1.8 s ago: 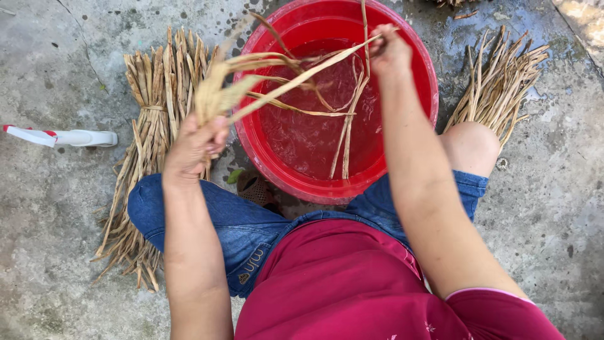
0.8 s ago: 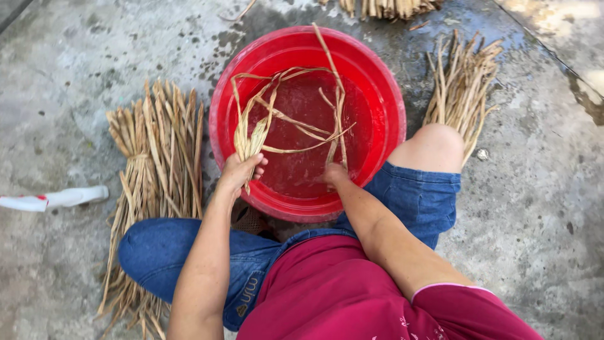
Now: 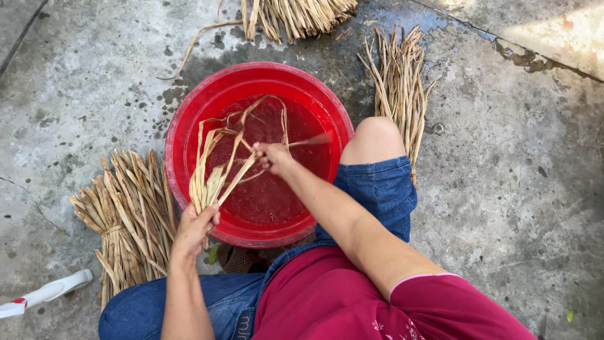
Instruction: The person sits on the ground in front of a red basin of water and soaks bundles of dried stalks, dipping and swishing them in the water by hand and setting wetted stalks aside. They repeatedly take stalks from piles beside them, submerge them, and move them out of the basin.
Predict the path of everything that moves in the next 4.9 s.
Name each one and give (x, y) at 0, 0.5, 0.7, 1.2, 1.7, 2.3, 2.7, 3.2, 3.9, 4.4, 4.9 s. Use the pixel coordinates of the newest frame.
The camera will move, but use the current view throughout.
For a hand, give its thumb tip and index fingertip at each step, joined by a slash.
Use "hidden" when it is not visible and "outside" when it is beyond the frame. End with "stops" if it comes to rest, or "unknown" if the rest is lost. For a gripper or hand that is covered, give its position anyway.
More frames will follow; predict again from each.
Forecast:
bunch of dried stalks: (225, 159) (226, 164) (219, 159) (189, 154) (223, 153) (206, 167) (207, 161) (230, 150) (200, 167) (242, 160) (264, 151)
left hand: (218, 204)/(217, 207) (216, 204)/(219, 197) (210, 202)/(214, 196) (202, 188)/(193, 176) (235, 188)/(236, 184) (191, 203)/(193, 209) (212, 192)/(212, 189) (241, 192)/(239, 185) (183, 212)/(185, 214) (274, 210)/(264, 199) (263, 209)/(258, 201)
right hand: (252, 145)/(248, 152) (240, 126)/(235, 137) (252, 116)/(243, 122) (247, 120)/(236, 117) (240, 131)/(236, 133) (297, 72)/(292, 78) (286, 186)/(286, 189) (252, 180)/(247, 185) (290, 91)/(282, 97) (251, 192)/(249, 203) (285, 196)/(287, 199)

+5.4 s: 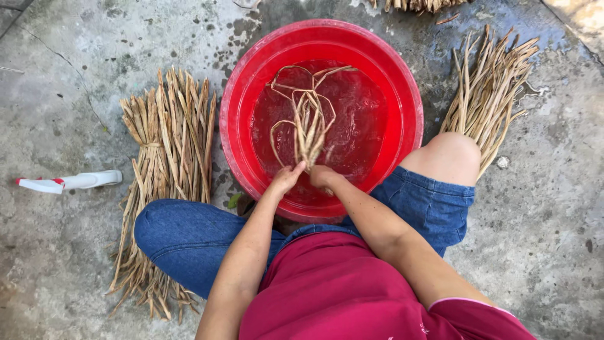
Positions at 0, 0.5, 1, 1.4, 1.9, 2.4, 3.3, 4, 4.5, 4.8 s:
bunch of dried stalks: (308, 123) (292, 134) outside (474, 151) (471, 143) hidden hidden hidden hidden hidden
bunch of dried stalks: hidden hidden hidden hidden hidden hidden hidden (158, 128) (161, 52) (277, 122)
left hand: (306, 159)/(296, 163) (243, 101)/(246, 102) outside (316, 82)/(318, 74) (240, 102)/(244, 97) (141, 114)/(137, 109) (211, 178)/(188, 170) (168, 145)/(160, 147) (164, 120)/(157, 118) (242, 136)/(239, 126)
right hand: (312, 178)/(303, 169) (331, 149)/(334, 151) outside (457, 170)/(462, 173) (440, 181)/(468, 184) (524, 102)/(534, 89) (351, 125)/(348, 117) (339, 126)/(336, 115) (311, 124)/(315, 99) (278, 152)/(288, 101)

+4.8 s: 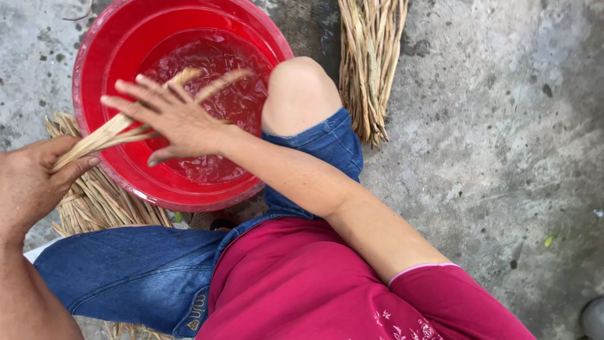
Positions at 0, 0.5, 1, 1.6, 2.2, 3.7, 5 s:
bunch of dried stalks: (127, 127) (120, 49) (187, 97) (219, 70) (195, 67) (186, 85) (197, 74)
left hand: (90, 160)/(84, 152) (73, 125)/(59, 112) (203, 157)/(196, 148) (236, 153)/(232, 149) (207, 130)/(224, 136) (214, 152)/(226, 159) (229, 143)/(232, 140)
right hand: (152, 156)/(119, 102) (159, 98)/(160, 87) (237, 107)/(244, 71) (252, 103)/(261, 103) (203, 124)/(203, 134) (191, 135)/(193, 134) (239, 119)/(239, 121)

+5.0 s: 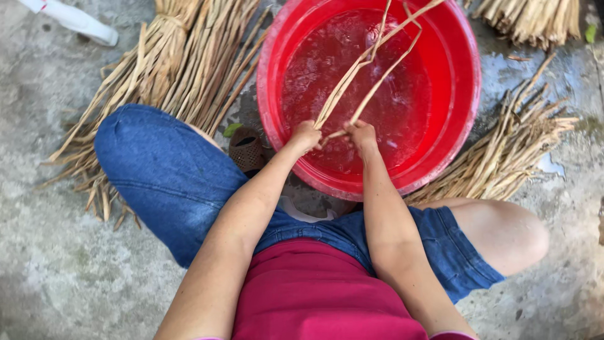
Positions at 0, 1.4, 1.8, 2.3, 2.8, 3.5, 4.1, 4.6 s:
bunch of dried stalks: (363, 64) (343, 54) (371, 99) (346, 48) (342, 63) (337, 62) (325, 64) (353, 74)
left hand: (321, 129)/(324, 128) (306, 119)/(312, 126) (333, 142)/(328, 157) (302, 112)/(309, 115) (323, 109)/(324, 114) (313, 103)/(313, 111) (287, 94)/(290, 95) (324, 124)/(315, 131)
right hand: (346, 122)/(344, 123) (397, 87)/(363, 87) (369, 87)/(361, 89) (412, 88)/(382, 88) (331, 88)/(329, 94) (325, 87)/(317, 96) (415, 96)/(407, 101) (329, 89)/(322, 96)

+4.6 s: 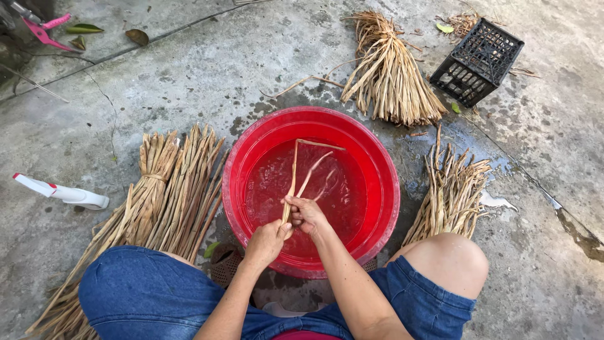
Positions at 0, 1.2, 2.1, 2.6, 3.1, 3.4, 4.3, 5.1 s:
bunch of dried stalks: (300, 179) (282, 155) (292, 187) (375, 166) (503, 201) (457, 230) hidden hidden
left hand: (288, 222)/(283, 231) (287, 210)/(287, 210) (286, 202)/(290, 207) (271, 186)/(282, 190) (267, 192)/(272, 189) (234, 174)/(241, 169) (174, 223)/(173, 221) (183, 237)/(180, 231)
right hand: (286, 196)/(283, 202) (280, 205)/(273, 209) (286, 242)/(286, 238) (444, 194)/(431, 198) (489, 231)/(482, 227) (429, 272)/(434, 273) (382, 169)/(376, 156) (347, 183)/(345, 173)

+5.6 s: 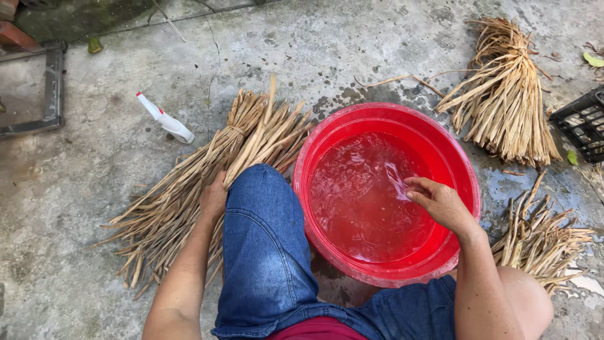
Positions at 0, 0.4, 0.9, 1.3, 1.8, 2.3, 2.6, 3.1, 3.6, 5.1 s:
bunch of dried stalks: (241, 161) (236, 160) (227, 139) (294, 130) (412, 173) (382, 181) (378, 186) (372, 187) (380, 185) (374, 176)
left hand: (235, 186)/(227, 175) (233, 174)/(227, 167) (269, 144)/(268, 126) (365, 154)/(374, 142) (356, 129)/(360, 111) (347, 208)/(333, 192) (357, 225)/(348, 223) (366, 228)/(358, 233) (376, 218)/(375, 222) (359, 202)/(350, 202)
right hand: (409, 195)/(407, 181) (410, 196)/(407, 182) (389, 184)/(414, 142) (370, 181)/(378, 169) (406, 182)/(418, 179) (367, 210)/(372, 211) (380, 220)/(381, 220) (365, 227)/(367, 231) (369, 224)/(366, 223) (457, 169)/(446, 171)

